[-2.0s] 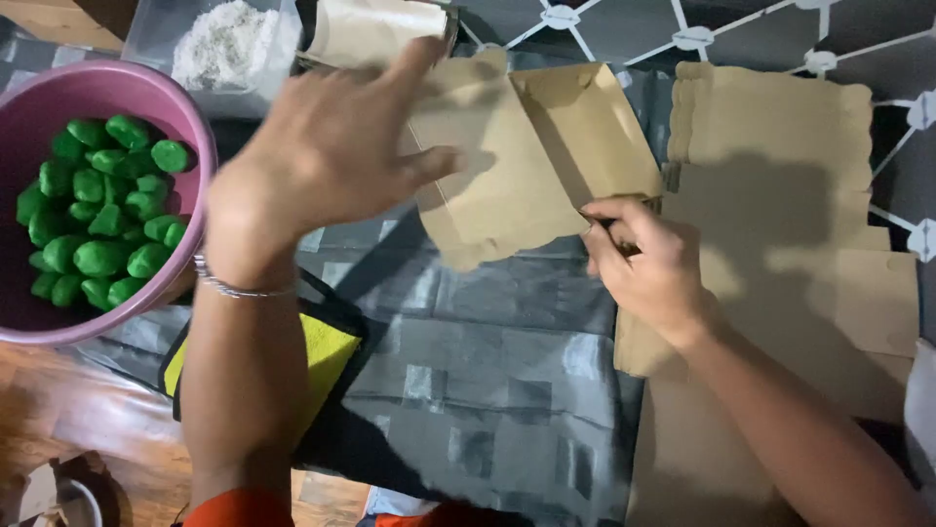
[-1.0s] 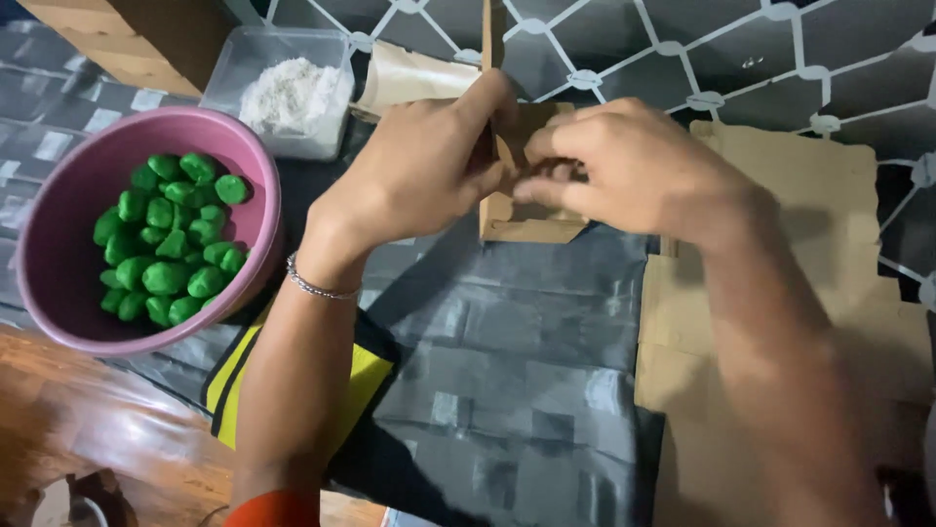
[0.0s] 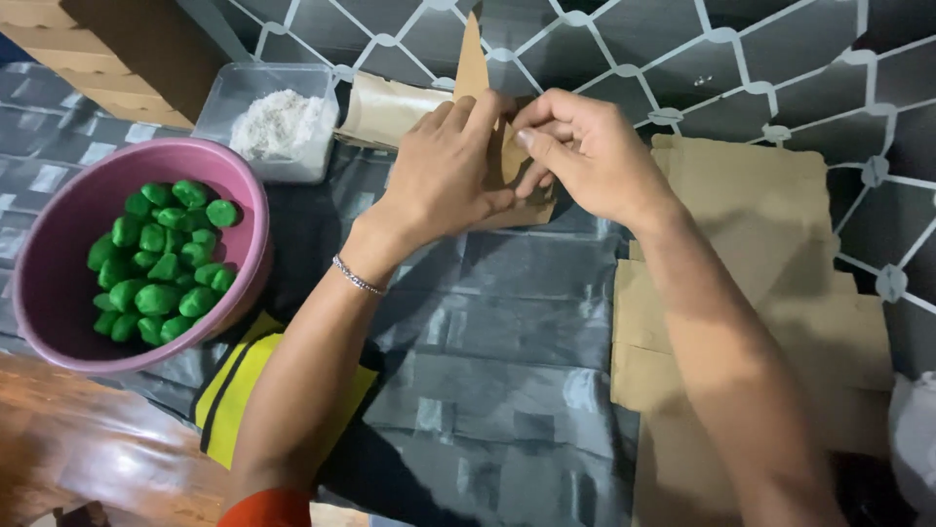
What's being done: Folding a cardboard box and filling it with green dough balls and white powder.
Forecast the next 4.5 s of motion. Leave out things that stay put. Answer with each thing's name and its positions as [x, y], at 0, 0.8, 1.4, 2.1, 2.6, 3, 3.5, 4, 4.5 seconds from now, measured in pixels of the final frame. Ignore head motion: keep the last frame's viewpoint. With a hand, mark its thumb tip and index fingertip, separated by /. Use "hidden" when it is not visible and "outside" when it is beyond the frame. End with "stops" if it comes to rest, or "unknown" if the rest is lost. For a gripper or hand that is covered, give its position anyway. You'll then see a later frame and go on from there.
brown cardboard clamshell box: [506, 158] [544, 170] [555, 168] [562, 160] [562, 172] stops
left hand: [514, 195]/[503, 116] [529, 162]/[499, 120] [517, 133]/[512, 135] [523, 136]/[521, 139] [527, 143]/[525, 145] [521, 145]/[521, 148] [524, 144]/[525, 145] [538, 160]/[528, 144] [532, 152]/[528, 141]
right hand: [517, 135]/[510, 138] [534, 136]/[528, 124] [532, 129]/[537, 126] [553, 125]/[560, 119] [547, 143]/[539, 130] [543, 147]/[538, 134] [549, 144]/[541, 131] [551, 139]/[540, 125] [554, 133]/[546, 126]

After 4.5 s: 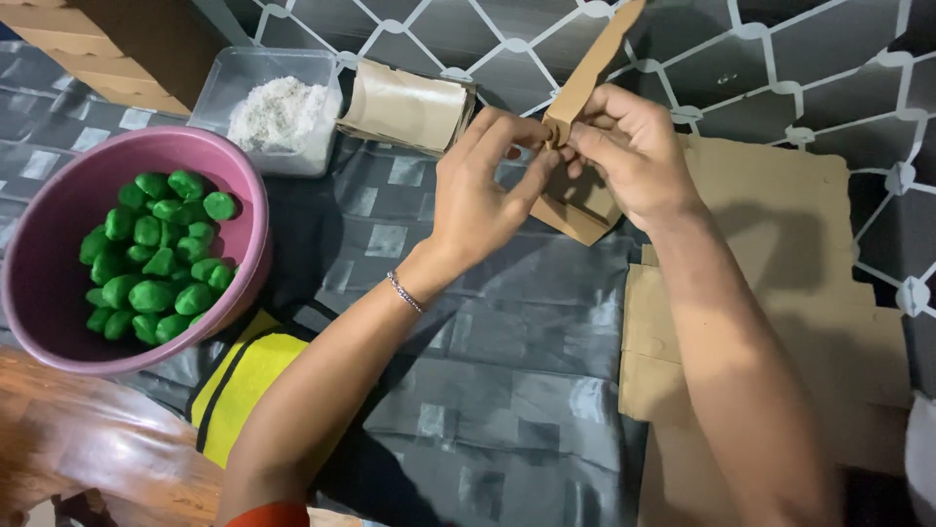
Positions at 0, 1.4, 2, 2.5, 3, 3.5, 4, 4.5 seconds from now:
brown cardboard clamshell box: [576, 176] [582, 180] [583, 179] [578, 176] [579, 183] [577, 184] [538, 150] [517, 150]
left hand: [547, 153]/[543, 141] [553, 158]/[566, 129] [564, 169]/[567, 131] [568, 169]/[564, 130] [554, 157]/[548, 134] [540, 145]/[558, 129] [464, 78]/[471, 63] [439, 85]/[460, 70]
right hand: [570, 131]/[561, 123] [579, 157]/[572, 135] [583, 159]/[569, 136] [571, 165]/[546, 148] [585, 157]/[564, 158] [566, 162]/[543, 150] [666, 78]/[669, 48] [617, 112]/[622, 66]

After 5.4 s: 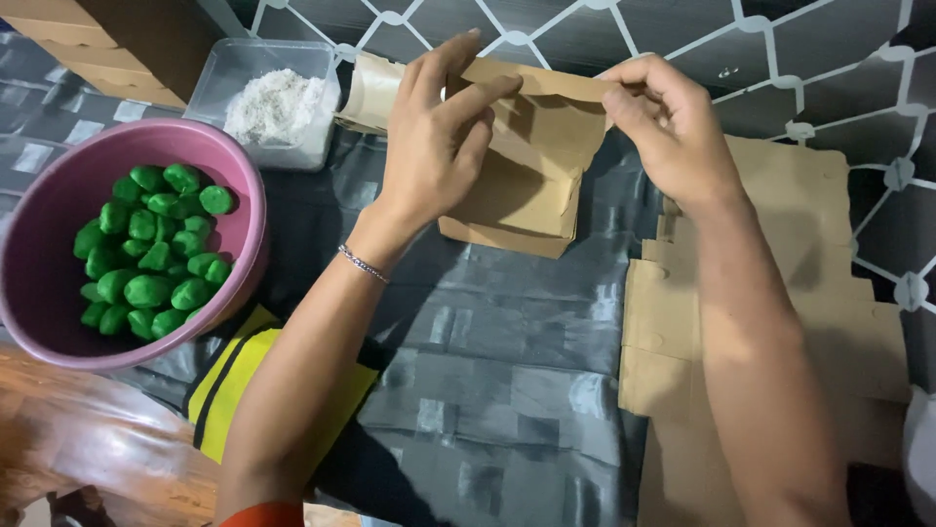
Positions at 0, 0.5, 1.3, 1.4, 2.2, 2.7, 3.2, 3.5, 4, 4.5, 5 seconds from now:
brown cardboard clamshell box: [529, 158] [530, 159] [504, 142] [488, 144] [448, 157] [438, 155] [441, 152] [441, 152] [443, 154] [443, 154] [451, 155]
left hand: [472, 110]/[511, 78] [482, 117]/[509, 81] [584, 175]/[581, 102] [583, 172]/[582, 116] [529, 134]/[526, 88] [532, 133]/[485, 68] [534, 134]/[511, 85] [532, 140]/[502, 72] [538, 142]/[503, 84] [539, 146]/[510, 93] [548, 157]/[529, 116]
right hand: [607, 91]/[599, 90] [597, 110]/[601, 91] [590, 137]/[597, 96] [599, 141]/[585, 104] [567, 147]/[571, 143] [548, 147]/[558, 134] [556, 141]/[561, 135] [554, 143]/[560, 136] [554, 140]/[562, 135] [549, 142]/[559, 137] [559, 152]/[572, 142]

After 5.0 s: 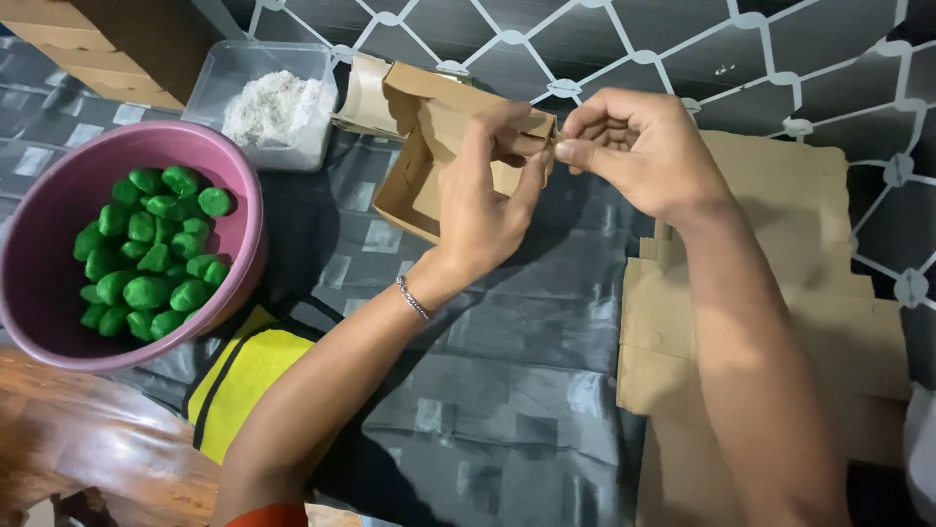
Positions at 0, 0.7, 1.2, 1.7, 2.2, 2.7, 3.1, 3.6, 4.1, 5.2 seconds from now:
brown cardboard clamshell box: [446, 154] [447, 158] [444, 158] [447, 158] [445, 157] [444, 159] [453, 149] [445, 151] [528, 163] [519, 246]
left hand: [542, 155]/[523, 114] [544, 144]/[497, 98] [527, 151]/[508, 100] [522, 158]/[495, 105] [531, 147]/[508, 86] [540, 148]/[500, 86] [555, 157]/[504, 58] [531, 144]/[504, 74] [468, 111]/[429, 11] [492, 227]/[492, 219]
right hand: [554, 150]/[566, 140] [560, 152]/[568, 142] [547, 169]/[553, 160] [545, 167]/[552, 163] [546, 166]/[558, 163] [556, 160]/[544, 126] [560, 155]/[558, 132] [531, 195]/[528, 111] [609, 116]/[617, 54] [534, 231]/[552, 220]

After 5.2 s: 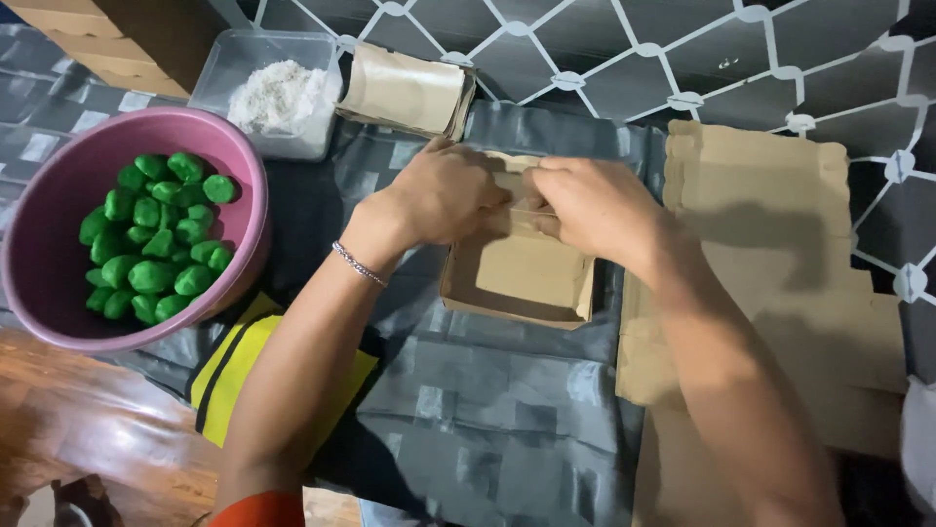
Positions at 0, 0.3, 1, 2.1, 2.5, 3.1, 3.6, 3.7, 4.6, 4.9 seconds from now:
glossy paper liner sheet: [405, 88] [405, 88] [393, 75] [400, 75] [433, 87] [532, 267] [530, 279] [530, 280] [523, 275] [515, 271]
left hand: [497, 219]/[496, 211] [490, 216]/[486, 219] [393, 128]/[405, 117] [417, 118]/[408, 110] [421, 126]/[381, 54] [478, 111]/[463, 94] [493, 358]/[494, 318] [494, 337]/[480, 319] [470, 304]/[463, 318] [474, 311]/[467, 329]
right hand: [538, 224]/[556, 213] [554, 215]/[580, 220] [428, 130]/[423, 116] [441, 111]/[456, 119] [493, 57]/[485, 50] [599, 268]/[565, 266] [569, 303]/[554, 292] [571, 303]/[552, 293] [569, 341]/[568, 320] [612, 328]/[549, 317]

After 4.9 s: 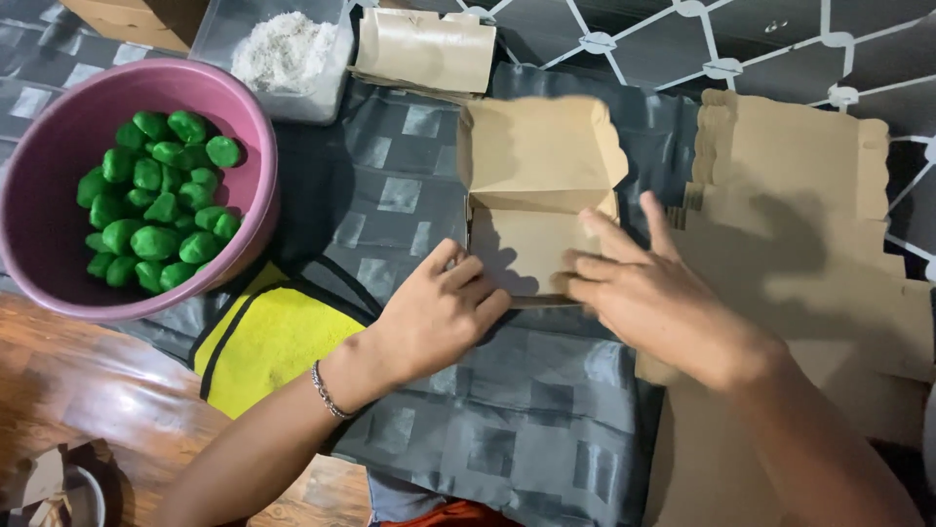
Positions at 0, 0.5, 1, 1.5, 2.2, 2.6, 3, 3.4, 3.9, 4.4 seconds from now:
brown cardboard clamshell box: [540, 202] [536, 204] [544, 202] [549, 199] [542, 196] [560, 178] [546, 190] [543, 193] stops
glossy paper liner sheet: [534, 249] [535, 251] [543, 249] [545, 249] [538, 246] [549, 237] [541, 239] stops
left hand: [489, 290]/[481, 308] [475, 285]/[476, 290] [489, 333]/[488, 270] [494, 315]/[497, 260] [497, 307]/[477, 257] [501, 275]/[494, 247] [494, 267]/[508, 265] [511, 281]/[491, 280] [499, 314]/[498, 256] [495, 294]/[477, 245]
right hand: [629, 310]/[564, 297] [582, 315]/[584, 282] [587, 305]/[571, 273] [591, 309]/[582, 302] [590, 305]/[568, 288] [586, 303]/[576, 282] [595, 303]/[598, 298] [594, 295]/[589, 293] [581, 300]/[583, 276] [584, 298]/[582, 267]

